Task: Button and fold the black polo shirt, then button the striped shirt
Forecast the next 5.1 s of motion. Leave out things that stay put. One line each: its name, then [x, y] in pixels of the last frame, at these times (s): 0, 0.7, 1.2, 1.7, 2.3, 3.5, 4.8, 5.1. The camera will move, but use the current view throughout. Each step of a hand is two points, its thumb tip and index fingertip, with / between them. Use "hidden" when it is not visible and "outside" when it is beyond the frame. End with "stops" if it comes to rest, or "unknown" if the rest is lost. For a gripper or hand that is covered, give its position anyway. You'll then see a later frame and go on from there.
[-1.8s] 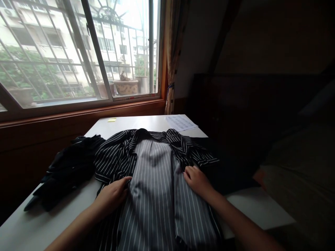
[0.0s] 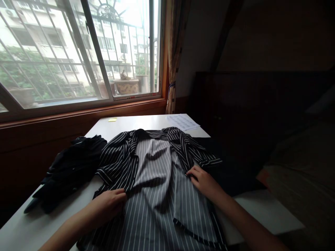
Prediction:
black shirt with white stripes: [156, 185] [158, 187] [156, 193] [156, 191] [156, 187] stops
left hand: [120, 202]/[124, 206] [117, 178]/[120, 173] unknown
right hand: [192, 177]/[186, 176] [211, 193]/[204, 193] [208, 184]/[203, 181] [182, 147]/[179, 141] [192, 134]/[191, 134] [167, 152]/[165, 150] [175, 132]/[176, 131] [175, 134]/[175, 132]

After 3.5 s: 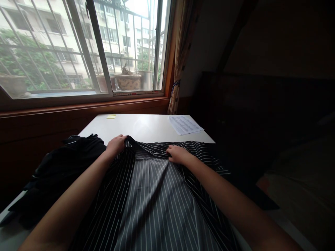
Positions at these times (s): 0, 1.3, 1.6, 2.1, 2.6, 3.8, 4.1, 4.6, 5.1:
left hand: [125, 142]/[129, 138] [126, 137]/[127, 135] [127, 136]/[128, 136] [127, 151]/[131, 138] [120, 154]/[125, 147] [146, 147]/[145, 146] [142, 156]/[142, 155] [145, 157]/[147, 155] [146, 159]/[149, 155]
right hand: [170, 158]/[167, 155] [180, 137]/[181, 135] [179, 139]/[180, 136] [178, 149]/[177, 144] [181, 149]/[180, 146] [159, 153]/[155, 148] [166, 156]/[162, 149] [158, 159]/[153, 156] [161, 160]/[153, 159]

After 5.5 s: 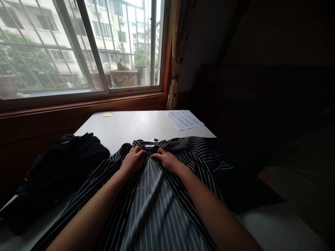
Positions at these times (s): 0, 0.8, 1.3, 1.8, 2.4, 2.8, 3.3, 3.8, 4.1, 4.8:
left hand: [144, 157]/[147, 153] [150, 154]/[149, 155] [153, 151]/[150, 153] [153, 156]/[152, 157] [153, 155]/[151, 156] [146, 152]/[144, 154] [149, 156]/[147, 157] [156, 158]/[153, 160] stops
right hand: [159, 159]/[151, 156] [160, 156]/[158, 156] [158, 150]/[156, 150] [156, 152]/[155, 151] [155, 162]/[155, 154] [152, 166]/[155, 162] [156, 157]/[155, 158] stops

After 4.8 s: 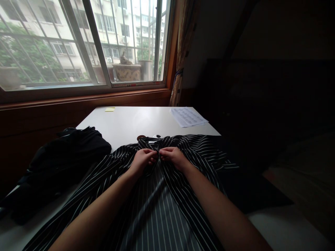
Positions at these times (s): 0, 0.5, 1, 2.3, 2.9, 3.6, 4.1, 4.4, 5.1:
left hand: [158, 152]/[157, 155] [158, 151]/[157, 154] [159, 152]/[158, 154] [158, 153]/[157, 154] [159, 154]/[157, 155] [157, 153]/[158, 154] [158, 154]/[159, 153] [157, 153]/[157, 153] [150, 149]/[152, 150]
right hand: [160, 152]/[159, 152] [160, 152]/[159, 151] [159, 153]/[158, 151] [159, 153]/[159, 153] [159, 153]/[159, 152] [159, 152]/[159, 153] [161, 153]/[159, 153] [160, 153]/[159, 153] [166, 145]/[163, 147]

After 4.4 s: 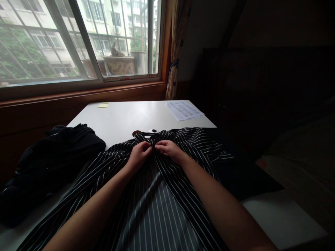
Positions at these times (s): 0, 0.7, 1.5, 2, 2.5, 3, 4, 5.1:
black shirt with white stripes: [152, 187] [151, 187] [150, 194] [150, 202] [151, 201] [151, 197] [150, 193] [150, 193]
left hand: [152, 148]/[152, 148] [146, 144]/[147, 145] [144, 148]/[148, 145] [145, 172]/[144, 168] [146, 165]/[147, 164] [148, 167]/[150, 168] [150, 166]/[151, 166] [149, 165]/[150, 163]
right hand: [155, 147]/[155, 148] [161, 139]/[159, 142] [157, 147]/[155, 146] [159, 177]/[163, 170] [162, 169]/[163, 172] [157, 172]/[157, 174] [158, 163]/[155, 164] [160, 163]/[156, 164]

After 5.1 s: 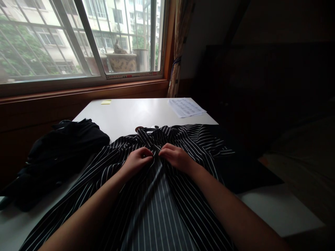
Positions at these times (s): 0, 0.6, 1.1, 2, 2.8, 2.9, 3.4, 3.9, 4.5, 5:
right hand: [163, 156]/[158, 157] [159, 158]/[157, 159] [159, 157]/[158, 158] [156, 162]/[156, 156] [156, 162]/[154, 151] [156, 162]/[154, 151] [158, 156]/[157, 156] [158, 156]/[158, 156] [158, 158]/[156, 156] [157, 159]/[156, 158]

